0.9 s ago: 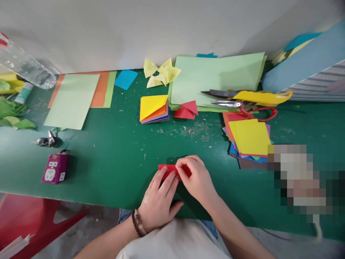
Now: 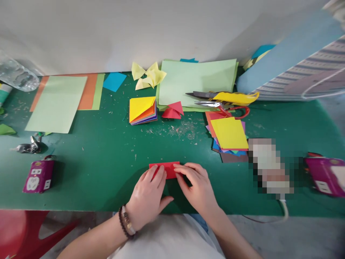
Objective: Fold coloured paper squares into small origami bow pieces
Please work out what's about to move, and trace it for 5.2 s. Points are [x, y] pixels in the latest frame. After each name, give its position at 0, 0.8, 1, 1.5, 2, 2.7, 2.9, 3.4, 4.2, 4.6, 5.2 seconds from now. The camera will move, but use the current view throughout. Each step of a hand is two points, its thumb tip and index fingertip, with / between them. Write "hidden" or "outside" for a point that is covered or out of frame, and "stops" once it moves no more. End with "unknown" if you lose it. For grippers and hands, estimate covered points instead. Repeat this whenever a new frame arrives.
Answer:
left hand: [173, 196]/[167, 174] [154, 172]/[165, 164] [155, 173]/[164, 164] [156, 173]/[162, 168] [154, 172]/[162, 168] [154, 173]/[162, 168] [153, 172]/[162, 168] [156, 174]/[163, 171] [155, 175]/[162, 176] [155, 176]/[162, 176] [155, 173]/[162, 175]
right hand: [179, 174]/[174, 171] [171, 174]/[169, 176] [169, 176]/[167, 177] [169, 180]/[168, 183] [163, 180]/[163, 185] [167, 177]/[166, 177] [156, 181]/[157, 184] [173, 176]/[173, 177] [183, 174]/[184, 181] [184, 176]/[184, 180] [187, 177]/[184, 177]

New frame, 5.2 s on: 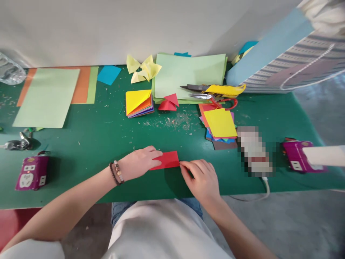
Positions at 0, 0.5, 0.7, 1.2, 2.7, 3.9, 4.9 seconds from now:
red paper square: [164, 160] [163, 161] [163, 161] [164, 161] [164, 161] [163, 161] [162, 140]
left hand: [153, 163]/[160, 165] [154, 162]/[159, 166] [155, 162]/[159, 165] [156, 163]/[160, 165] [159, 164]/[166, 163] [158, 163]/[165, 163] [158, 135]/[157, 140]
right hand: [183, 165]/[180, 165] [169, 166]/[169, 172] [161, 168]/[163, 174] [154, 171]/[155, 176] [170, 167]/[170, 172] [182, 165]/[180, 165] [171, 136]/[170, 134]

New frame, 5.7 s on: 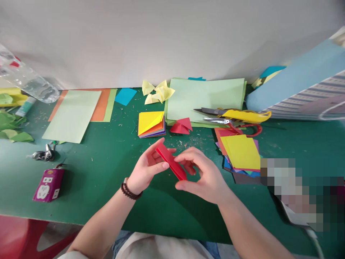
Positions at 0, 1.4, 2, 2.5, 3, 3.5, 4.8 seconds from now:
red paper square: [171, 163] [173, 150] [172, 150] [170, 178] [167, 184] stops
left hand: [170, 164]/[165, 139] [167, 161]/[168, 149] [168, 162]/[169, 148] [156, 194]/[165, 181] [165, 215]/[169, 199] [172, 219]/[171, 197] [169, 222]/[173, 203]
right hand: [173, 184]/[174, 162] [183, 166]/[180, 165] [181, 167]/[185, 164] [184, 187]/[174, 183] [179, 198]/[175, 197] [177, 194]/[177, 189] [177, 196]/[171, 190]

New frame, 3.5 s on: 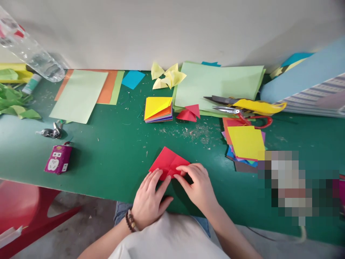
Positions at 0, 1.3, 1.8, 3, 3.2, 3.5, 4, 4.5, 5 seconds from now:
left hand: [170, 196]/[171, 177] [167, 198]/[172, 182] [165, 196]/[168, 181] [162, 191]/[168, 181] stops
right hand: [176, 174]/[177, 171] [176, 176]/[172, 171] [176, 176]/[173, 171] [173, 170]/[178, 175] stops

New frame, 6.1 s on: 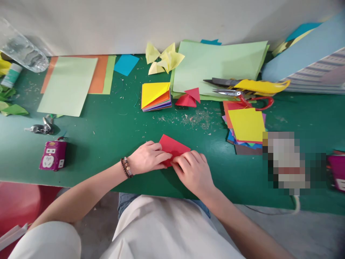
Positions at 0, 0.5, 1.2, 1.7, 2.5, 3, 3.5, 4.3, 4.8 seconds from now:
red paper square: [171, 151] [172, 152] [171, 151] [172, 151] [172, 151] [171, 151] [173, 151] [172, 160] [173, 157]
left hand: [169, 165]/[169, 156] [165, 159]/[170, 156] [168, 167]/[170, 156] [166, 168]/[169, 157] [164, 158]/[169, 156] [163, 157]/[169, 156] [164, 158]/[169, 157] [158, 164]/[168, 170] [158, 175]/[168, 170]
right hand: [174, 161]/[176, 163] [167, 166]/[170, 173] [171, 164]/[174, 173] [181, 162]/[182, 170] [177, 164]/[177, 171] [170, 167]/[172, 173] [167, 166]/[168, 173] [190, 165]/[179, 163] [195, 170]/[182, 168]

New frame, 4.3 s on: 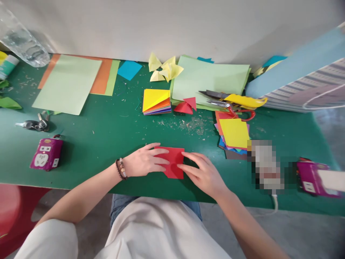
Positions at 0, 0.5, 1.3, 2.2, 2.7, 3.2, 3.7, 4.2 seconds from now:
left hand: [158, 166]/[167, 172] [157, 177]/[167, 172] [161, 182]/[165, 175] [163, 185]/[171, 173] [165, 183]/[172, 173] [163, 171]/[171, 163] [164, 170]/[172, 165] [165, 172]/[168, 171]
right hand: [187, 168]/[177, 166] [192, 172]/[180, 170] [176, 164]/[177, 164] [175, 161]/[178, 165] [176, 161]/[178, 165] [177, 165]/[177, 168] [174, 172]/[175, 179] [169, 173]/[171, 180]

